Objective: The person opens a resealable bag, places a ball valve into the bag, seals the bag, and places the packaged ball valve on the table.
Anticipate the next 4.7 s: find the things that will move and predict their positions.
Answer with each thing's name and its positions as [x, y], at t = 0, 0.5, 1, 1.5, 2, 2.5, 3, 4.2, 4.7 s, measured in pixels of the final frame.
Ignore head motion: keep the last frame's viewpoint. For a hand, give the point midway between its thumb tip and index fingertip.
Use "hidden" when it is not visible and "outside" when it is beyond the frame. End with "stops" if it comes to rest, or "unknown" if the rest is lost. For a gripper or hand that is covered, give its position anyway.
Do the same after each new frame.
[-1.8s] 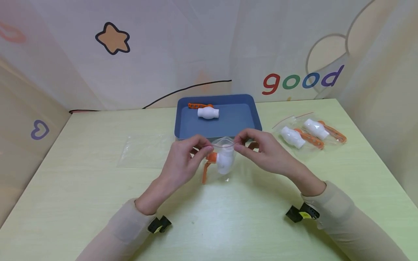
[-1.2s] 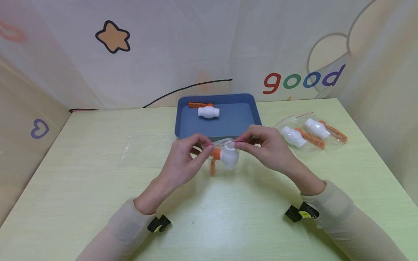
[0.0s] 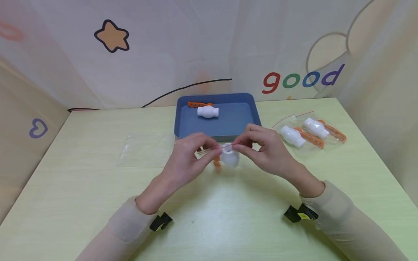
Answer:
clear bag containing a white and orange ball valve: [227, 157] [223, 159] [225, 160] [224, 162] [223, 160] [224, 160] [225, 161] [224, 164] [223, 166]

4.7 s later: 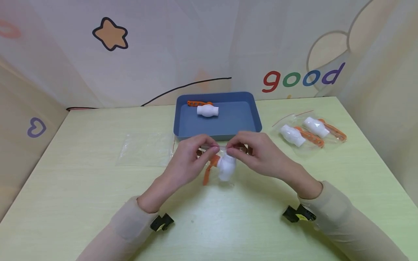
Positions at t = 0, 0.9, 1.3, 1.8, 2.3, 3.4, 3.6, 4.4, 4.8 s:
clear bag containing a white and orange ball valve: [223, 165] [225, 160] [225, 150] [226, 148] [228, 147] [246, 154] [253, 155] [277, 160] [289, 162]
left hand: [220, 149] [215, 144] [211, 140] [213, 141] [217, 143] [210, 146] [207, 147] [183, 143] [177, 147]
right hand: [229, 152] [233, 142] [227, 151] [225, 152] [229, 149] [249, 155] [257, 157] [277, 162] [287, 162]

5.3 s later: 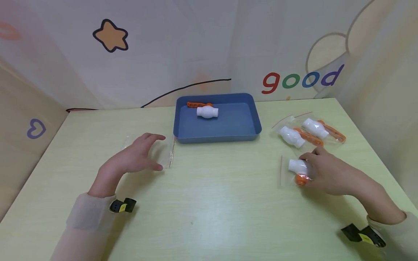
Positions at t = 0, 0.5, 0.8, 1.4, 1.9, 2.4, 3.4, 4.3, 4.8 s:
clear bag containing a white and orange ball valve: [298, 170] [301, 164] [302, 161] [303, 155] [303, 155] [305, 155] hidden [306, 156] [306, 156]
clear resealable bag: [151, 152] [151, 152] [151, 152] [151, 152] [149, 153] [153, 159] [181, 166] [208, 167] [212, 170]
left hand: [169, 151] [168, 151] [167, 150] [167, 149] [165, 149] [166, 154] [192, 162] [214, 165] [218, 165]
right hand: [296, 170] [299, 162] [302, 159] [300, 151] [302, 150] [304, 146] [262, 153] [233, 161] [231, 163]

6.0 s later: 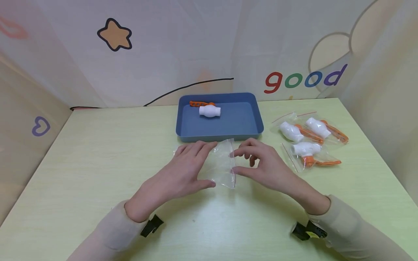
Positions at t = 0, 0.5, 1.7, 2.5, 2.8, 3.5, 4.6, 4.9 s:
clear resealable bag: [214, 164] [215, 164] [214, 167] [212, 166] [212, 167] [213, 170] stops
right hand: [233, 161] [231, 160] [226, 163] [236, 143] [232, 135] [217, 121] [212, 117] [213, 119]

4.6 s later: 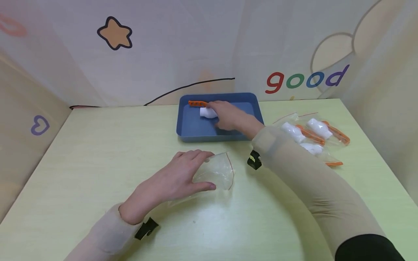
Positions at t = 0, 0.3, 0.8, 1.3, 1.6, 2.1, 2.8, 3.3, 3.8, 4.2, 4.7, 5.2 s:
clear resealable bag: [212, 173] [212, 173] [212, 173] [212, 173] [212, 173] [209, 169] [205, 159] [199, 153] [202, 161] [207, 163] [209, 165] [213, 166]
white ball valve with orange handle: [208, 111] [209, 115] [211, 117] [214, 115] [216, 114] [224, 116] [248, 123] [251, 133] [236, 147] [230, 151] [224, 157] [221, 159]
left hand: [216, 168] [216, 169] [216, 170] [216, 170] [216, 169] [213, 164] [210, 154] [204, 148] [210, 154] [215, 157] [218, 160] [221, 158]
right hand: [213, 117] [214, 119] [220, 119] [222, 118] [223, 115] [233, 117] [258, 124] [260, 133] [246, 145] [241, 150] [233, 156] [230, 159]

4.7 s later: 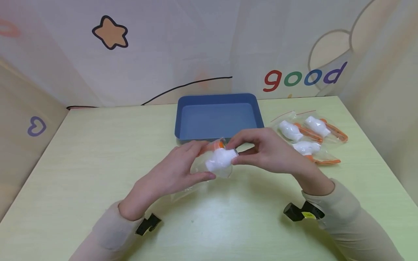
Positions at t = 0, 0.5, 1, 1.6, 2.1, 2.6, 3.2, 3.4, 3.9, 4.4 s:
clear resealable bag: [206, 165] [211, 166] [212, 164] [208, 156] [211, 156] [212, 153] [217, 153] stops
white ball valve with orange handle: [221, 157] [217, 159] [214, 159] [209, 152] [211, 153] [209, 159] [219, 162] [221, 163] [223, 162] [223, 160]
left hand: [216, 159] [219, 158] [218, 161] [213, 153] [215, 154] [217, 157] [214, 145] [207, 140] [202, 142] [201, 143]
right hand: [231, 156] [228, 159] [225, 157] [231, 159] [226, 160] [227, 156] [231, 149] [232, 147] [236, 144] [241, 141]

